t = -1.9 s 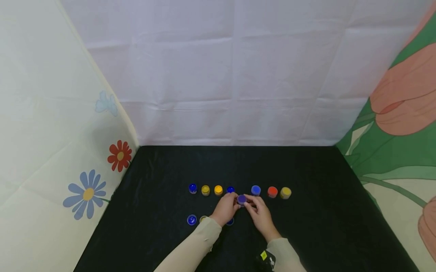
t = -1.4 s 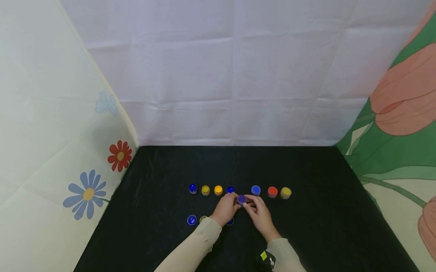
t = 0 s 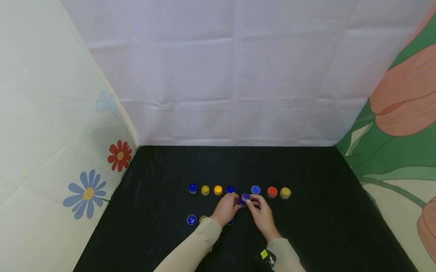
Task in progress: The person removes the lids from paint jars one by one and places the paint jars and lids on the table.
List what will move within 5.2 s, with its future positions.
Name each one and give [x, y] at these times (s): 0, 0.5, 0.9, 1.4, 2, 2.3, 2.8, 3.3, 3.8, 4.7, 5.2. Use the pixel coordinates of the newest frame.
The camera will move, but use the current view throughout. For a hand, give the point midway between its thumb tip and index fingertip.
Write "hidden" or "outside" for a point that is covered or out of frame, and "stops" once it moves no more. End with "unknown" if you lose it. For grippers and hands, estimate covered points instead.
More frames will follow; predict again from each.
purple paint jar: [242, 202] [242, 203] [242, 201] [243, 198] [244, 195] [244, 194] stops
purple jar lid: [246, 197] [253, 200] [252, 208] [245, 217] [243, 221] [242, 221] [242, 221] [245, 224] stops
light blue paint jar: [255, 191] [255, 191] [255, 191] [255, 191] [255, 191] [255, 191] [255, 191] [255, 191] [255, 191] [255, 198] [255, 201]
left hand: [249, 203] [251, 204] [250, 202] [250, 199] [250, 195] [250, 193] [252, 192] [258, 200] stops
right hand: [257, 199] [264, 202] [257, 208] [252, 218] [250, 223] [250, 223] [250, 223] [263, 208] [272, 197] [268, 199] [267, 202]

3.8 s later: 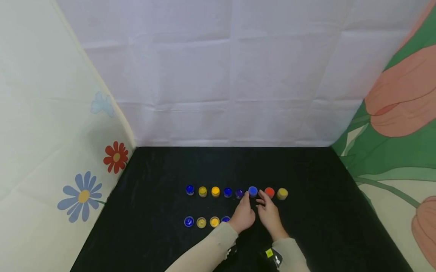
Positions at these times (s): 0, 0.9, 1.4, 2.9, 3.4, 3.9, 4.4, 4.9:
light blue paint jar: [253, 193] [252, 199] [252, 202] stops
light blue jar lid: [253, 190] [253, 196] [252, 198] stops

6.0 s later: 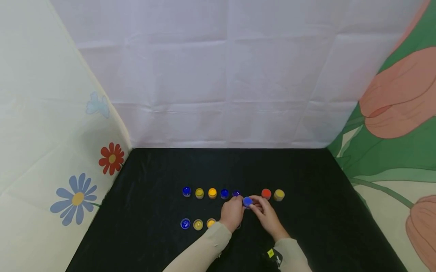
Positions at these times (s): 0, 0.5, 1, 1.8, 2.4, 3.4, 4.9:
light blue jar lid: [247, 201] [248, 202] [248, 201] [248, 201] [248, 201] [248, 201] [256, 200]

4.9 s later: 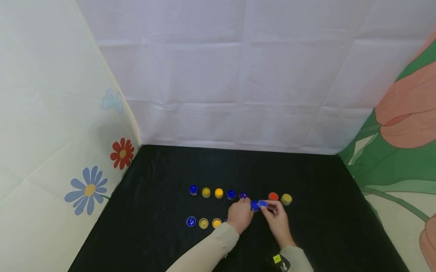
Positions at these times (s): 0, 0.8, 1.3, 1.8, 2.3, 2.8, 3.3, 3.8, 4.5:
light blue jar lid: [262, 203] [258, 222] [256, 225] [255, 227] stops
left hand: [261, 208] [261, 207] [261, 205] [261, 204] [261, 205] [261, 207] [272, 209] [278, 209] [279, 207]
right hand: [273, 204] [265, 223] [263, 227] [262, 229] [262, 229] [263, 228] [277, 219] [290, 208] [290, 205]

